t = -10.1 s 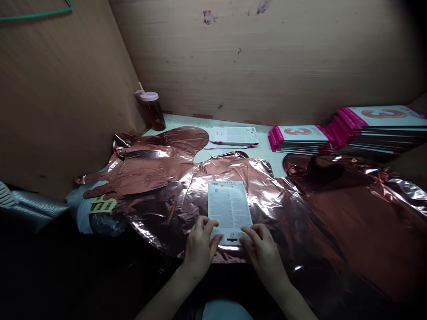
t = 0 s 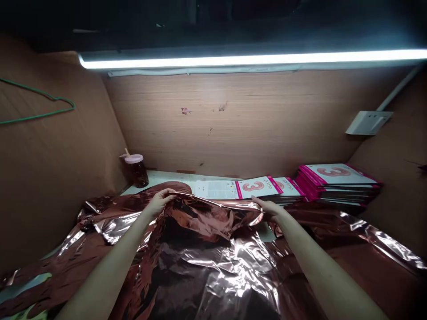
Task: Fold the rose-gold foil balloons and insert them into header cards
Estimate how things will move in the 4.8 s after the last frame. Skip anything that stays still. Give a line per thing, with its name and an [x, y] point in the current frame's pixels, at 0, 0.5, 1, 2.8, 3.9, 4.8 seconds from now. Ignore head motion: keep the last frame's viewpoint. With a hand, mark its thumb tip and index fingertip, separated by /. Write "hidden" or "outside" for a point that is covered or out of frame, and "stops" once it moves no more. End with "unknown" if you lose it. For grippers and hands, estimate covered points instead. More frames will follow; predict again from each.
rose-gold foil balloon: [213, 253] [215, 246] [216, 260] [204, 286] [220, 313] [224, 298]
left hand: [178, 196]/[176, 195] [185, 190]/[182, 193] [186, 284]/[185, 251] outside unknown
right hand: [247, 198]/[253, 205] [257, 188]/[260, 192] [383, 309]/[395, 307] [257, 316]/[237, 295] outside [284, 318]/[274, 307]

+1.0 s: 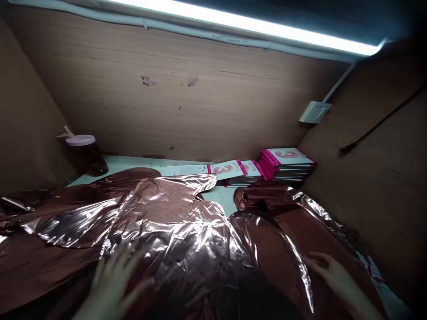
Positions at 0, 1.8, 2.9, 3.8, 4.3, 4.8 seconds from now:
rose-gold foil balloon: [183, 240] [170, 265] [185, 284] [190, 270] [199, 295] [196, 278]
left hand: [152, 267]/[152, 237] outside unknown
right hand: [303, 251]/[310, 248] [217, 278]/[202, 265] [233, 308]/[226, 308] [238, 274]/[232, 267] outside/[238, 318] [230, 272]/[241, 277]

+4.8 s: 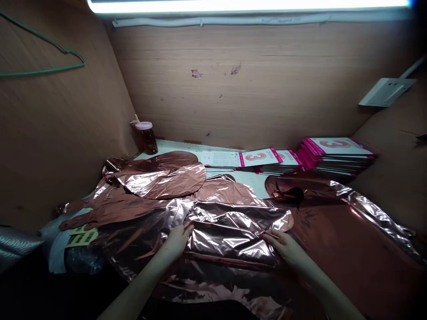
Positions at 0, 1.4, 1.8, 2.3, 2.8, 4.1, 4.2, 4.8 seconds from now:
rose-gold foil balloon: [230, 236] [209, 245] [215, 250] [220, 268] [216, 263] [216, 267] [216, 269] [215, 271]
left hand: [192, 228]/[194, 231] [188, 242]/[196, 234] [224, 246]/[226, 226] [219, 310]/[231, 278] [207, 288]/[217, 278] [210, 289]/[219, 275] [209, 288]/[218, 275] [209, 287]/[220, 272]
right hand: [261, 235]/[270, 245] [229, 269]/[218, 259] [229, 309]/[224, 264] [246, 309]/[228, 292] [228, 288]/[213, 282] [229, 305]/[215, 284] [224, 318]/[216, 276] [232, 287]/[216, 272]

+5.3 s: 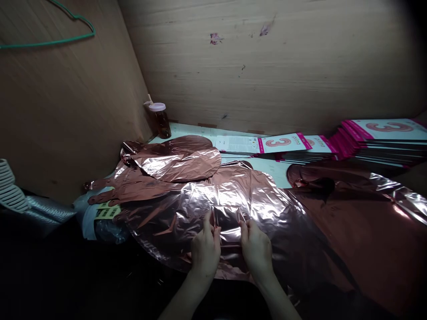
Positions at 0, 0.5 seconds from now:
left hand: [216, 227]/[210, 210] [218, 224]/[223, 210]
right hand: [243, 222]/[242, 230] [230, 224]/[230, 209]

